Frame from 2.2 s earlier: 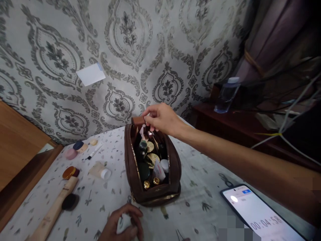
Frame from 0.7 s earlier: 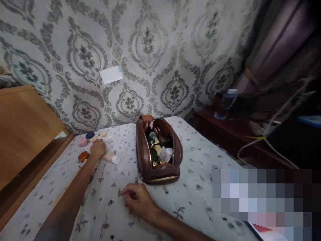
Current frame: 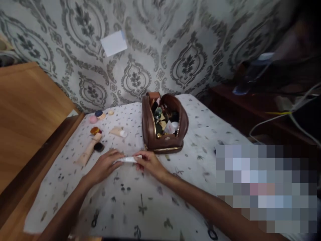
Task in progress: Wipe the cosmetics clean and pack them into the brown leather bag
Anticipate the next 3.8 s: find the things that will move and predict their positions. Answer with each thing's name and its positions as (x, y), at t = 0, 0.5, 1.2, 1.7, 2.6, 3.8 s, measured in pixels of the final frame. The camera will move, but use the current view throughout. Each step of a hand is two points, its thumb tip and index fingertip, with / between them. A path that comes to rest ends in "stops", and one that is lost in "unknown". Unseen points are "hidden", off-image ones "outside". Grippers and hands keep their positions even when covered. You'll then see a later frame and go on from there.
white wipe: hidden (123, 160) (112, 168) (115, 167) (118, 155) (122, 175)
slim white tube with black cap: (128, 159) (131, 165) (131, 155) (132, 159) (131, 156) (131, 160)
left hand: (123, 163)/(127, 161) (117, 145)/(122, 145) (115, 149)/(120, 145) (118, 149)/(117, 159) (113, 147)/(117, 141) (130, 168)/(131, 171)
right hand: (131, 158)/(131, 160) (130, 164)/(131, 165) (135, 161)/(136, 160) (134, 164)/(134, 163) (135, 160)/(137, 161) (135, 164)/(134, 153)

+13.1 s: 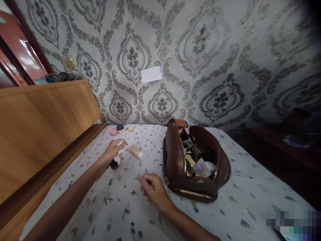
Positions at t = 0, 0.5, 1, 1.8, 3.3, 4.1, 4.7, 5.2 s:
white wipe: (118, 156) hidden hidden (152, 201) (136, 207) (139, 199) (144, 183) (148, 171)
beige jar with dark blue lid: (121, 129) (121, 129) (123, 129) (153, 184) (147, 206) (153, 193) (146, 200) (156, 195)
left hand: (128, 142)/(126, 145) (119, 122)/(117, 121) (126, 127)/(124, 126) (161, 189)/(155, 190) (147, 180)/(149, 182) (147, 174)/(152, 177) unknown
right hand: (137, 174)/(145, 191) (135, 179)/(145, 193) (138, 183)/(144, 194) (147, 200)/(147, 181) (147, 210)/(141, 194) (142, 204)/(148, 179) (143, 214)/(151, 186) (149, 201)/(155, 183)

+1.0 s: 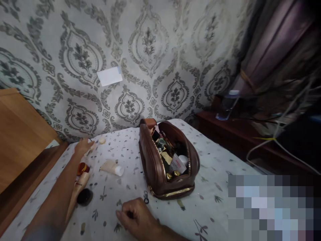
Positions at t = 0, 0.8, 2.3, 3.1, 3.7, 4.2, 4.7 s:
white wipe: hidden (138, 237) outside outside (125, 213) (127, 194) (139, 166)
beige jar with dark blue lid: (91, 145) (136, 209) outside (137, 225) outside (141, 224) (198, 186)
left hand: (94, 141)/(91, 140) (145, 214)/(139, 217) (128, 208)/(131, 207) (125, 202)/(133, 200) unknown
right hand: (118, 214)/(129, 226) (134, 232)/(129, 207) outside/(124, 231) outside/(128, 205) outside/(134, 216) (135, 237)/(137, 209) (185, 197)/(192, 166)

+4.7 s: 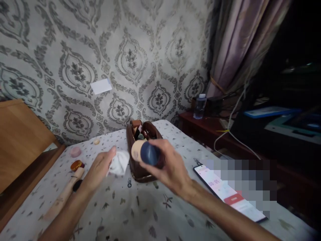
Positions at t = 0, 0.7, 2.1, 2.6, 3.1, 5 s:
white wipe: (123, 155) (135, 134) (134, 134) (134, 134) (118, 154) (115, 187)
beige jar with dark blue lid: (145, 153) (150, 122) (140, 128) hidden hidden hidden
right hand: (142, 163)/(145, 143) (149, 127)/(149, 117) (145, 132)/(137, 127) unknown

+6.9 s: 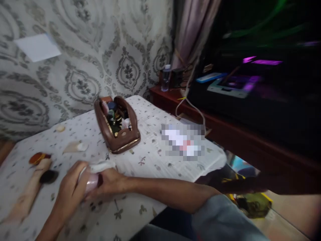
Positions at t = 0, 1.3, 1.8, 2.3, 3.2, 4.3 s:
white wipe: (99, 167) hidden (91, 184) (83, 177) (91, 181) (117, 113)
round pink jar: (91, 183) (102, 170) (101, 167) (96, 165) (96, 160) (120, 95)
right hand: (80, 208)/(81, 181) (80, 196)/(82, 172) (83, 196)/(90, 158) (94, 169)/(90, 167) (94, 157)/(91, 158) (117, 93)/(120, 83)

